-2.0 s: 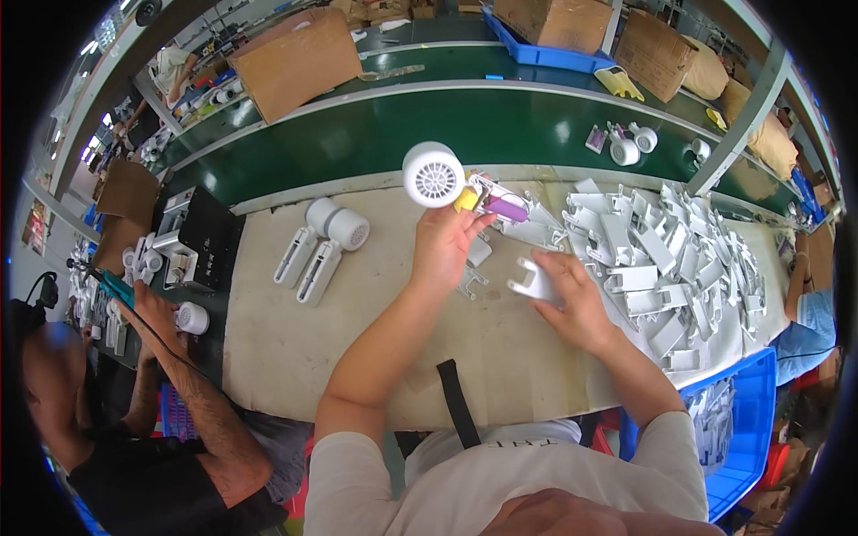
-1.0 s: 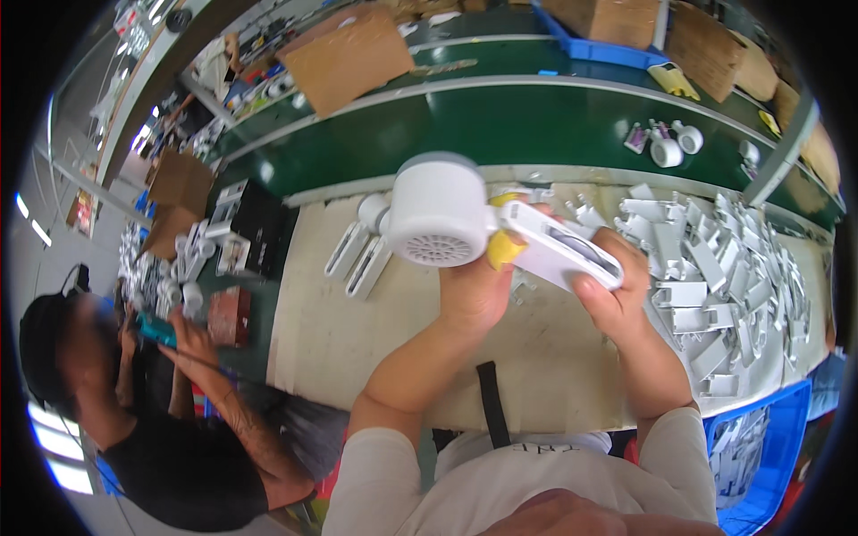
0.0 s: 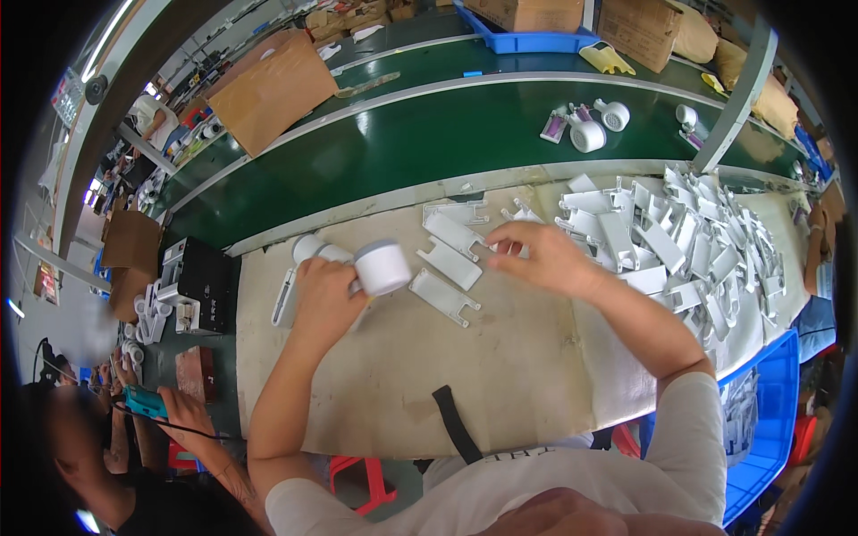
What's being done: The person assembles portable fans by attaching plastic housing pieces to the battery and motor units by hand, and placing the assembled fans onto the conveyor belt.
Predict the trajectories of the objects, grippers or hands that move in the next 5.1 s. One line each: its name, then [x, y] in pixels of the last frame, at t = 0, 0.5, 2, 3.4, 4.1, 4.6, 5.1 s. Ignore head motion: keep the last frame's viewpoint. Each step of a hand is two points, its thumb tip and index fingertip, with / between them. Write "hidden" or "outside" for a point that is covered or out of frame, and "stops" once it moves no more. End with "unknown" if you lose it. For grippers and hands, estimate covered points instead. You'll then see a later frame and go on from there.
white portable fan: [365, 272] [328, 305] [255, 348] stops
white portable fan: [575, 133] [561, 127] [503, 313] [523, 317] [510, 297] [463, 275] [388, 233]
left hand: [364, 290]/[356, 284] [316, 313]/[298, 279] [498, 270]/[513, 274] [524, 324]/[520, 303] [523, 311]/[525, 307] [475, 265]/[496, 254] [401, 217]/[413, 189]
right hand: [498, 258]/[495, 236] [570, 149]/[575, 119] [582, 260]/[564, 277] [587, 288]/[559, 303] [552, 239]/[524, 230] [512, 244]/[505, 230] [524, 258]/[520, 235]

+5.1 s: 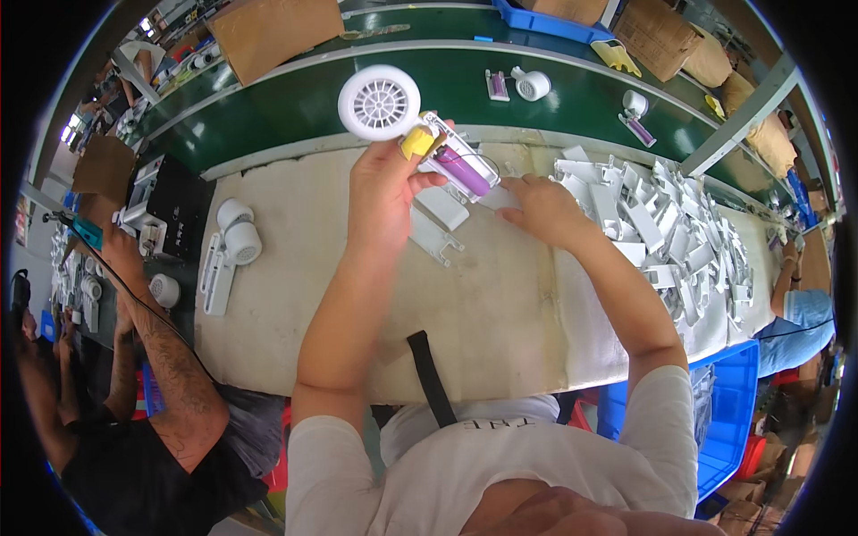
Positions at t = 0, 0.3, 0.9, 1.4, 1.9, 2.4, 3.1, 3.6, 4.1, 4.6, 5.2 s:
white portable fan: [413, 131] [402, 130] [442, 145] [424, 157] [413, 162] [292, 210] [281, 227] stops
white portable fan: [521, 84] [521, 84] [521, 84] [521, 84] [521, 84] [521, 84] [440, 82] [532, 218] [561, 205] [518, 218] [518, 214]
white plastic handle cover: [500, 198] [527, 234] [499, 281] [488, 177] [497, 201] hidden hidden hidden hidden hidden hidden
left hand: [415, 133]/[428, 113] [409, 134]/[420, 113] [447, 159]/[455, 133] [451, 169]/[446, 142] [430, 169]/[431, 139] [294, 230]/[281, 220] [352, 172]/[360, 158] [493, 222]/[520, 242] [513, 244]/[513, 201] [490, 217]/[508, 208] [499, 241]/[496, 224]
right hand: [512, 212]/[511, 190] [528, 234]/[510, 215] [508, 297]/[497, 255] [482, 204]/[486, 146] [494, 220]/[516, 217] [474, 128]/[477, 107] [495, 119]/[475, 74] [571, 204]/[576, 170] [595, 199]/[607, 178] [577, 203]/[575, 190] [573, 203]/[561, 182]

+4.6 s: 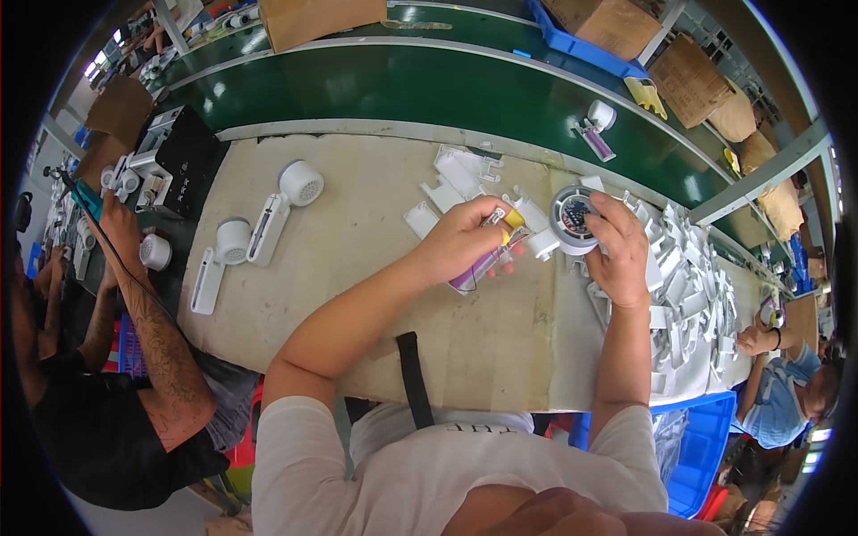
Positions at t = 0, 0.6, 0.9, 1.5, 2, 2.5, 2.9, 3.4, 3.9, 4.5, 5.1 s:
white portable fan: [539, 237] [540, 233] [531, 241] [529, 222] [473, 160] [472, 172] [477, 172] [460, 162] [460, 164] [372, 186] [247, 200]
white portable fan: [598, 127] [598, 127] [598, 127] [598, 127] [598, 127] [598, 127] [598, 127] [598, 127] [598, 127] [598, 127] [510, 99]
white plastic handle cover: [530, 210] [530, 210] [530, 210] [542, 201] [552, 195] [498, 210] [497, 210] [506, 202] [506, 213] hidden hidden
left hand: [502, 230]/[521, 224] [506, 255]/[505, 238] [495, 260]/[493, 240] [519, 239]/[524, 239] [473, 181]/[479, 171] [463, 188]/[473, 168] [466, 192]/[473, 169] [476, 182]/[467, 148] [486, 186]/[478, 153] [352, 206]/[351, 180] [252, 217]/[240, 188]
right hand: [588, 232]/[590, 219] [584, 230]/[578, 209] [564, 264]/[565, 218] [555, 208]/[546, 192] [531, 206]/[554, 167] [494, 230]/[510, 169] [493, 225]/[513, 165] [520, 213]/[512, 203] [519, 224]/[512, 229] [480, 238]/[485, 214] [503, 128]/[514, 108]

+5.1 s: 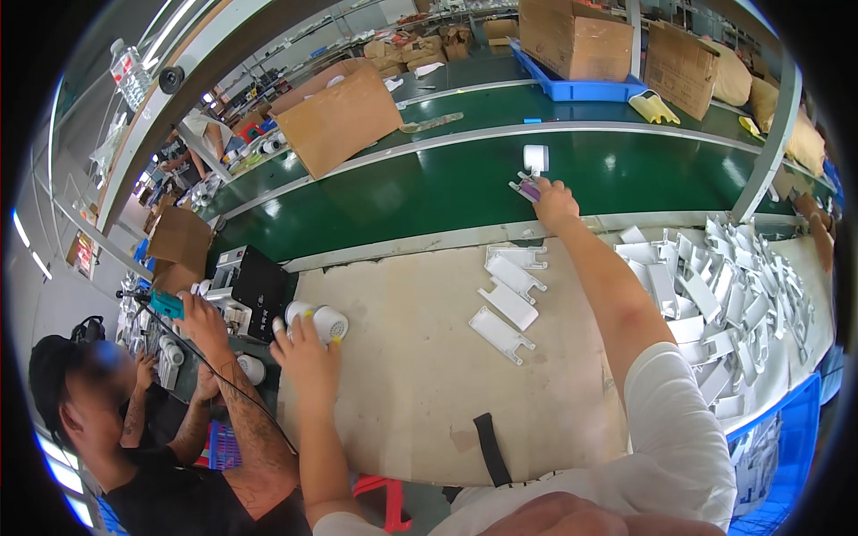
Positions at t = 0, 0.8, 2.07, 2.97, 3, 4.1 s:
white portable fan: [324, 330] [317, 345] stops
white portable fan: [534, 176] [526, 293] [556, 307] [570, 305] [570, 308] [469, 250]
left hand: [332, 340]/[316, 317] [486, 265]/[511, 256] [536, 316]/[541, 305] [541, 323]/[545, 314] [540, 324]/[543, 314] [461, 249]/[490, 233]
right hand: [538, 204]/[541, 180] [557, 351]/[563, 266] [603, 282]/[598, 261] [614, 306]/[596, 270] [613, 309]/[595, 271] [516, 302]/[516, 288]

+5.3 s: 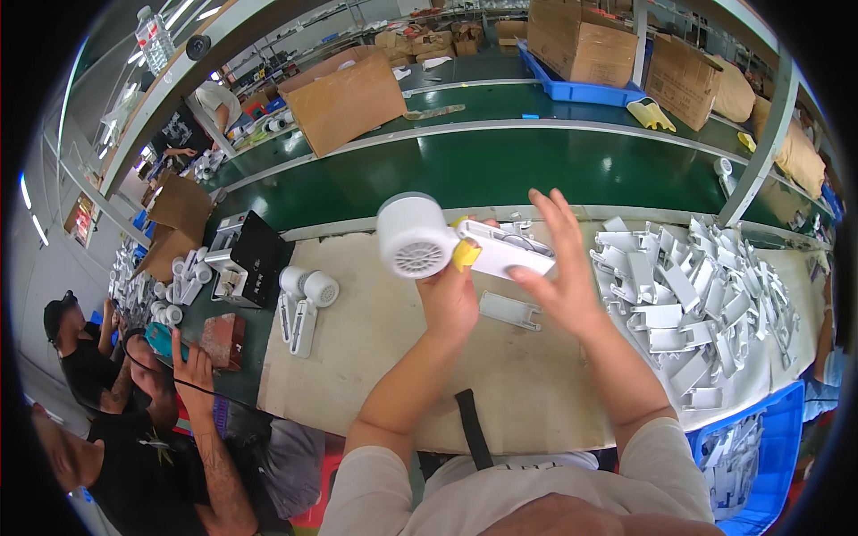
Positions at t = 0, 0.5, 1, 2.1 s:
white portable fan: [449, 243] [476, 231] [330, 302] [449, 233]
white plastic handle cover: [507, 260] [527, 269] hidden hidden
left hand: [472, 248]/[456, 216] [493, 252]/[489, 220] [334, 316]/[323, 305] unknown
right hand: [516, 263]/[524, 215] [532, 286]/[536, 276] [525, 335]/[509, 323] outside

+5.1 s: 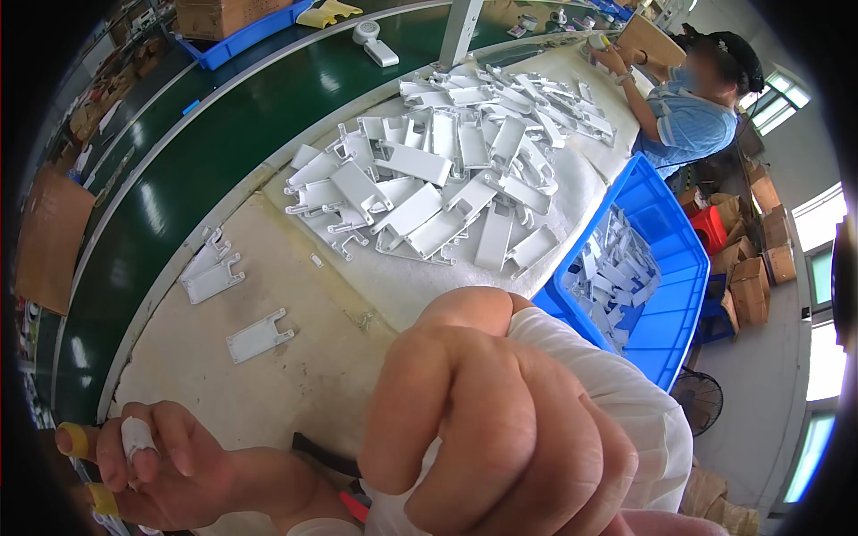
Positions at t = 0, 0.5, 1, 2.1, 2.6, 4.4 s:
left hand: [124, 512]/[74, 421] [122, 503]/[70, 415] [131, 513]/[71, 410] [111, 490]/[65, 399] [121, 497]/[67, 397] [66, 373]/[60, 295]
right hand: outside outside outside outside outside [338, 94]/[332, 82]

